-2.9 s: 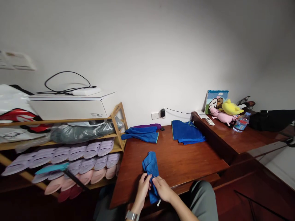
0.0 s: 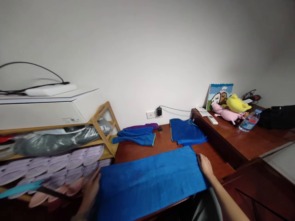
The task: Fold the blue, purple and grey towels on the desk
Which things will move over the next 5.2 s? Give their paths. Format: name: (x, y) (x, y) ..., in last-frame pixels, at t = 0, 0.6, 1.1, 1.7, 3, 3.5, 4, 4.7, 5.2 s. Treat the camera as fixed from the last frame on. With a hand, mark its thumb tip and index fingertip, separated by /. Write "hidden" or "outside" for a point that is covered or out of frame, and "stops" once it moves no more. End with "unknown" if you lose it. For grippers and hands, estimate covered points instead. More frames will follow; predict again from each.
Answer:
blue towel with white tag: (150, 183) (155, 178) (155, 178) (157, 179) (142, 187) (140, 191) (135, 189) (142, 182) (154, 196)
right hand: (198, 157)/(197, 156) (191, 157)/(189, 152) (192, 151)/(192, 145) (197, 150)/(197, 148) (125, 154)/(122, 155) (120, 168)/(117, 166) (126, 155)/(128, 153) (174, 157)/(174, 152) (186, 166)/(186, 164)

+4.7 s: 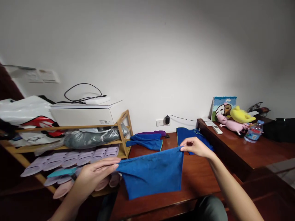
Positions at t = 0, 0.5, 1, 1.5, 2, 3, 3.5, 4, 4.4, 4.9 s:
blue towel with white tag: (153, 174) (163, 185) (156, 178) (162, 181) (161, 176) stops
left hand: (117, 166)/(116, 162) (132, 165)/(129, 165) (121, 166)/(115, 168) (147, 156)/(146, 157) (145, 154)/(148, 154) (155, 159)/(156, 152) (151, 161)/(148, 155) (158, 171)/(159, 163) (148, 169)/(149, 161) (158, 172)/(158, 164)
right hand: (180, 149)/(180, 149) (189, 160)/(190, 160) (198, 158)/(196, 156) (175, 153)/(173, 153) (175, 150)/(172, 149) (161, 156)/(161, 150) (170, 155)/(171, 149) (158, 169)/(158, 162) (175, 162)/(176, 157) (164, 168)/(165, 161)

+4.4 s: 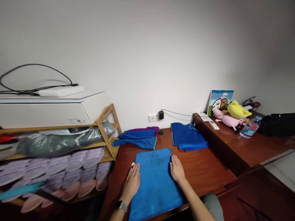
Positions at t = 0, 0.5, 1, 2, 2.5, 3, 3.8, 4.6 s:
left hand: (139, 173)/(141, 163) (151, 175)/(151, 166) (150, 185)/(151, 174) (153, 193)/(155, 180) (140, 204)/(137, 189) (151, 178)/(149, 168) (150, 163)/(149, 156) (149, 159)/(147, 153)
right hand: (170, 163)/(170, 156) (158, 171)/(159, 162) (154, 183)/(153, 172) (157, 183)/(157, 172) (168, 185)/(171, 174) (155, 175)/(157, 165) (152, 160)/(153, 153) (155, 155)/(157, 149)

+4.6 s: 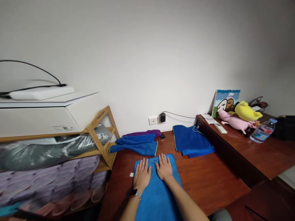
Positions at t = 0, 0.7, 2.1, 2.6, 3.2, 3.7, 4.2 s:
left hand: (149, 166)/(147, 159) (151, 169)/(152, 161) (151, 169)/(152, 160) (144, 168)/(142, 161) (137, 198)/(135, 185) (151, 204)/(151, 190) (145, 199)/(145, 184)
right hand: (157, 162)/(159, 154) (154, 167)/(155, 160) (155, 165)/(155, 157) (168, 160)/(171, 153) (174, 178)/(176, 168) (158, 200)/(159, 184) (165, 186)/(166, 173)

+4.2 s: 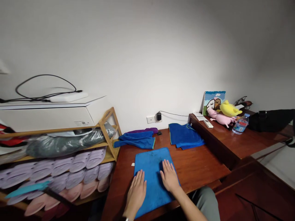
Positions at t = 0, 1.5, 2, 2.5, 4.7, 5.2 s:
blue towel with white tag: (154, 178) (153, 177) (152, 175) (171, 155) (182, 135) (182, 135)
blue towel with green trim: (137, 142) (137, 142) (137, 142) (137, 142) (137, 148) (155, 173)
left hand: (144, 181)/(144, 171) (138, 170)/(134, 176) (141, 164)/(139, 164) unknown
right hand: (160, 170)/(161, 161) (166, 156)/(168, 159) (164, 156)/(168, 158) (184, 140)/(182, 140) (148, 154)/(151, 157) (181, 172)/(182, 166)

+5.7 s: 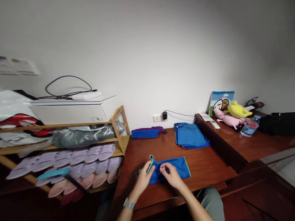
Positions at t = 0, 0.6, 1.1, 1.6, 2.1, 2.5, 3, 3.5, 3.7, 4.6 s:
blue towel with green trim: (167, 169) (173, 172) (170, 174) (171, 178) (161, 164) (154, 168) (154, 164) (161, 170) (163, 170) (160, 176)
left hand: (154, 166)/(154, 163) (162, 190)/(161, 185) (159, 181)/(159, 181) (162, 188)/(161, 177) (110, 162)/(113, 156) (82, 160)/(81, 154) (80, 151)/(78, 145) (130, 148)/(131, 149) (131, 150)/(131, 151) (131, 174)/(131, 166)
right hand: (160, 169)/(160, 171) (168, 168)/(168, 173) (158, 187)/(159, 171) (163, 191)/(159, 190) unknown

